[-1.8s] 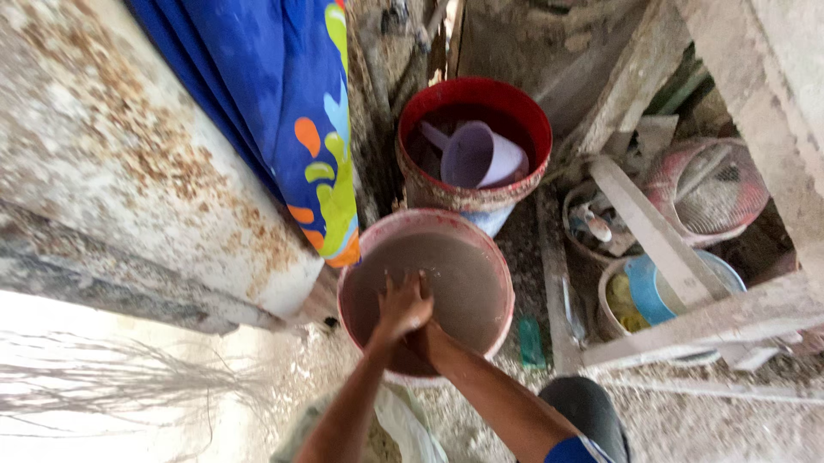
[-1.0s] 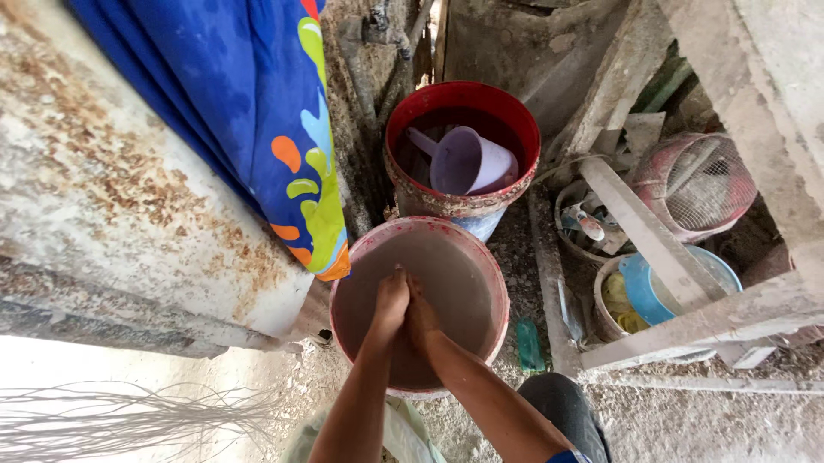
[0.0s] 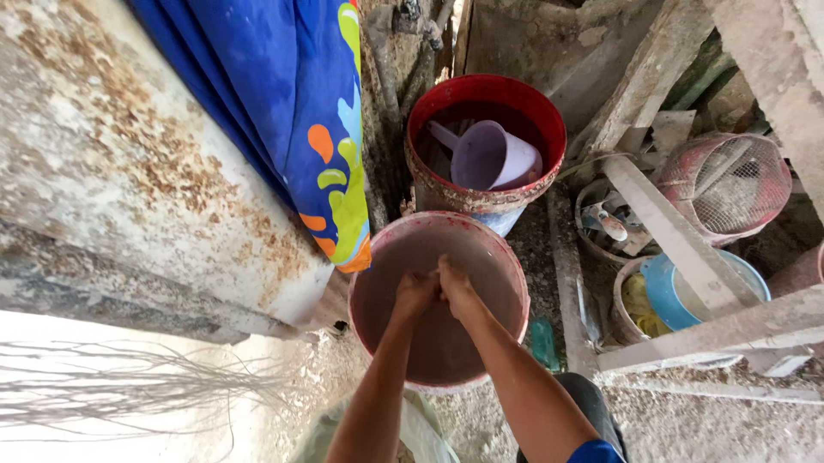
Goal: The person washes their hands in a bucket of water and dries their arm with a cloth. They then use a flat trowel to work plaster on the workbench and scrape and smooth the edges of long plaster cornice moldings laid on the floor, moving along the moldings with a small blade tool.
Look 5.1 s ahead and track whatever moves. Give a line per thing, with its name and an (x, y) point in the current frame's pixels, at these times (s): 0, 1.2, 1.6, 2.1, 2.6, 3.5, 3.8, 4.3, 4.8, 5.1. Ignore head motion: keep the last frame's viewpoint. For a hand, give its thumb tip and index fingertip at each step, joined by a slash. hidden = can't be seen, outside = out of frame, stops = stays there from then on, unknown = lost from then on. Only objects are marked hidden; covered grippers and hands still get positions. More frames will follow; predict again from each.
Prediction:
left hand: (440, 270)/(440, 285) (456, 309)/(451, 272) (449, 312)/(448, 274) (459, 318)/(462, 281) (455, 318)/(453, 285) (435, 261)/(446, 273) (399, 257)/(424, 269) (410, 249)/(413, 254) (425, 257)/(427, 259) (439, 256)/(440, 270)
right hand: (441, 255)/(428, 276) (432, 255)/(428, 240) (429, 259)/(428, 259) (439, 261)/(438, 263) (429, 260)/(428, 266) (426, 265)/(428, 276) (414, 280)/(424, 280) (406, 312)/(401, 296) (413, 318)/(414, 307) (394, 303)/(408, 302)

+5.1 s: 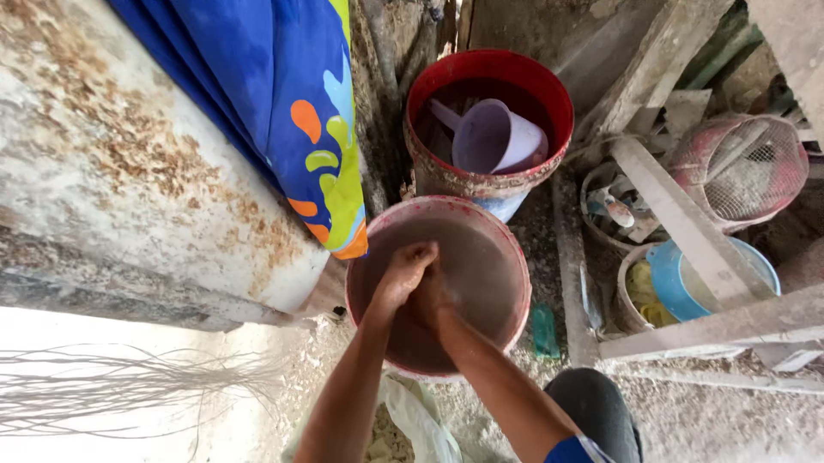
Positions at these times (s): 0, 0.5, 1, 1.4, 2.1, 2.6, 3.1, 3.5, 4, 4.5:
left hand: (438, 241)/(440, 255) (409, 233)/(419, 252) (397, 230)/(414, 242) (413, 232)/(410, 249) (393, 230)/(407, 233) (417, 236)/(417, 227) (417, 235)/(413, 228) (415, 236)/(414, 239) stops
right hand: (392, 288)/(407, 288) (407, 299)/(404, 270) (398, 300)/(398, 265) (408, 299)/(406, 264) (408, 290)/(401, 257) (410, 291)/(408, 256) (413, 298)/(408, 261) (413, 294)/(412, 265) (419, 279)/(425, 244) (412, 281)/(413, 263)

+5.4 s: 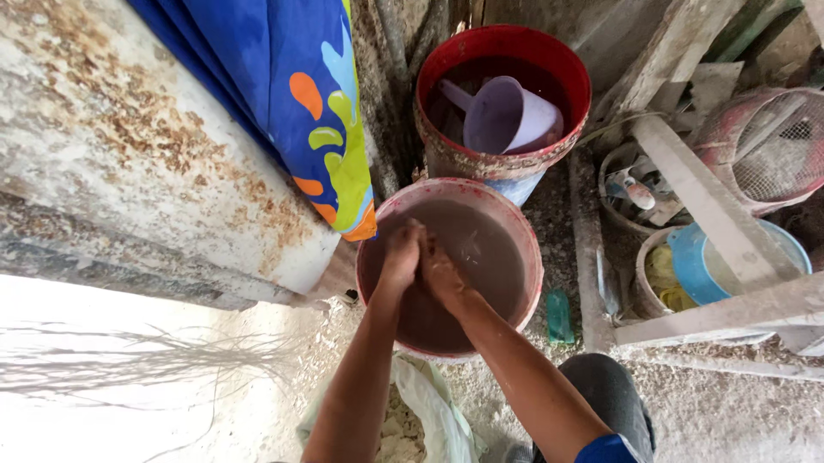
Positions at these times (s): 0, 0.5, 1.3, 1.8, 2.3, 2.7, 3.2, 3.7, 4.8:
left hand: (417, 214)/(427, 223) (420, 229)/(423, 233) (473, 252)/(480, 256) (448, 235)/(431, 232) (456, 236)/(442, 232) (464, 254)/(443, 250) (510, 284)/(470, 263) (482, 241)/(463, 228) (425, 263)/(423, 254)
right hand: (419, 262)/(425, 247) (411, 250)/(417, 240) (462, 226)/(436, 216) (416, 248)/(423, 245) (418, 243)/(422, 256) (425, 236)/(450, 229) (459, 213)/(440, 217) (475, 240)/(472, 223) (368, 201)/(395, 173)

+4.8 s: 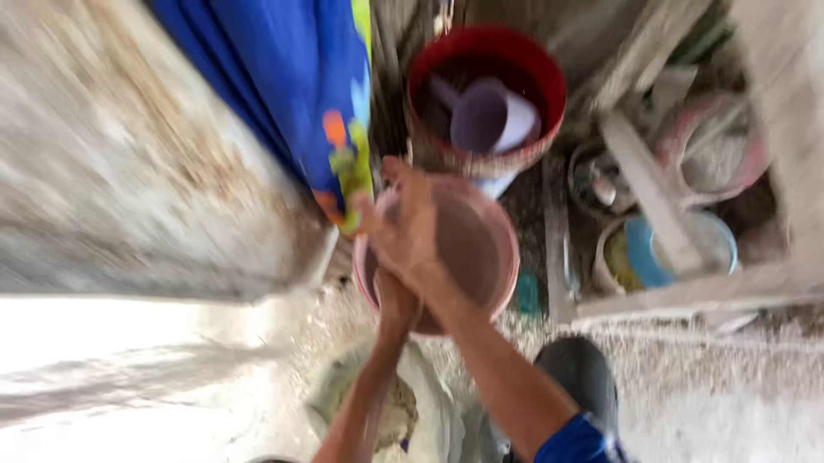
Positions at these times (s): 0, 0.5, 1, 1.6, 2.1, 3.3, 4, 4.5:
blue cloth with colorful splash print: (290, 84) (171, 53) (210, 87) hidden outside outside outside hidden
left hand: (415, 252)/(412, 243) (337, 297)/(338, 279) (461, 265)/(466, 246) (568, 178)/(545, 165) (491, 113)/(486, 116) (436, 102)/(493, 84) (429, 65)/(505, 24) (297, 159)/(384, 134)
right hand: (369, 203)/(392, 176) (415, 379)/(409, 386) (439, 318)/(412, 331) (631, 148)/(547, 128) (534, 77)/(491, 65) (500, 121)/(471, 116) outside unknown

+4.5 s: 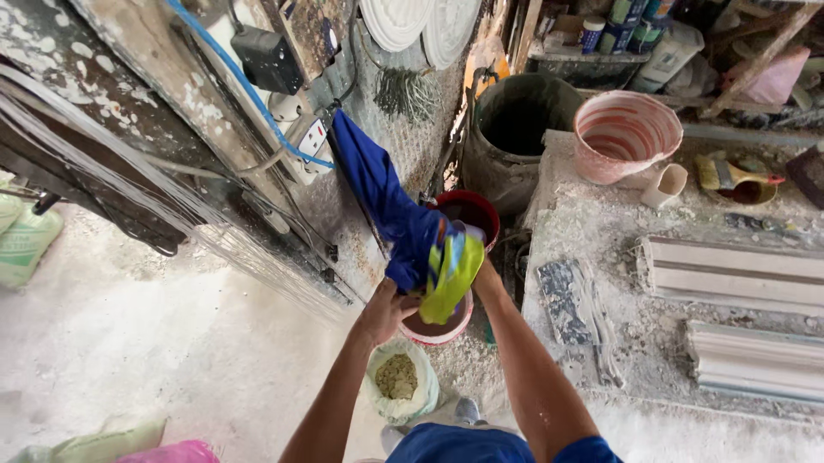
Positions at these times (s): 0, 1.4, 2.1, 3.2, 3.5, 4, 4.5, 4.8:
blue cloth with colorful splash print: (406, 221) (401, 237) (395, 225) (427, 237) (387, 253) (372, 252) (331, 217) (331, 217)
left hand: (396, 273)/(408, 264) (436, 260)/(437, 254) (419, 241)/(432, 234) (427, 286)/(476, 288) (412, 312)/(423, 305) (435, 350)/(426, 327) (396, 443)/(386, 439) (430, 418)/(424, 414)
right hand: (420, 260)/(425, 236) (436, 256)/(429, 257) (429, 281)/(417, 272) (476, 183)/(466, 191) (417, 303)/(427, 300) (434, 348)/(446, 336) (509, 433)/(515, 431) (537, 434)/(538, 435)

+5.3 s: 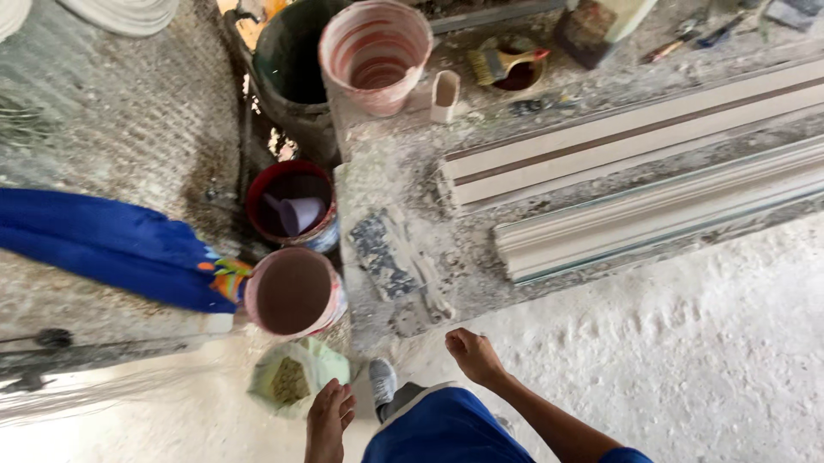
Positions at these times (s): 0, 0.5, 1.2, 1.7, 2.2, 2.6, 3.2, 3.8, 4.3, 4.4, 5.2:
dark rectangular metal scraper: (788, 15) (788, 15) (788, 15) (788, 15) outside (768, 27) (527, 242) (493, 248) (477, 279) (442, 311) (406, 288)
plaster-caked flat metal scraper: (384, 255) (384, 255) (384, 255) (384, 255) (384, 255) (384, 255) (384, 255) (385, 255) (375, 257) (342, 269) (390, 306)
left hand: (339, 388)/(339, 380) (477, 331)/(472, 323) (705, 145)/(687, 148) (646, 193)/(628, 199) (661, 189)/(639, 196) (634, 203)/(612, 203) (455, 327)/(441, 328) (410, 289)/(368, 302) (379, 288)/(376, 305) (356, 304)/(356, 317) (415, 334)/(412, 337)
right hand: (449, 344)/(450, 341) (556, 293)/(555, 286) (749, 83)/(744, 85) (749, 49)/(758, 66) (820, 11)/(809, 20) (745, 71)/(738, 63) (533, 243)/(519, 237) (503, 263)/(502, 262) (496, 296)/(500, 291) (480, 315)/(477, 305) (443, 305)/(437, 292)

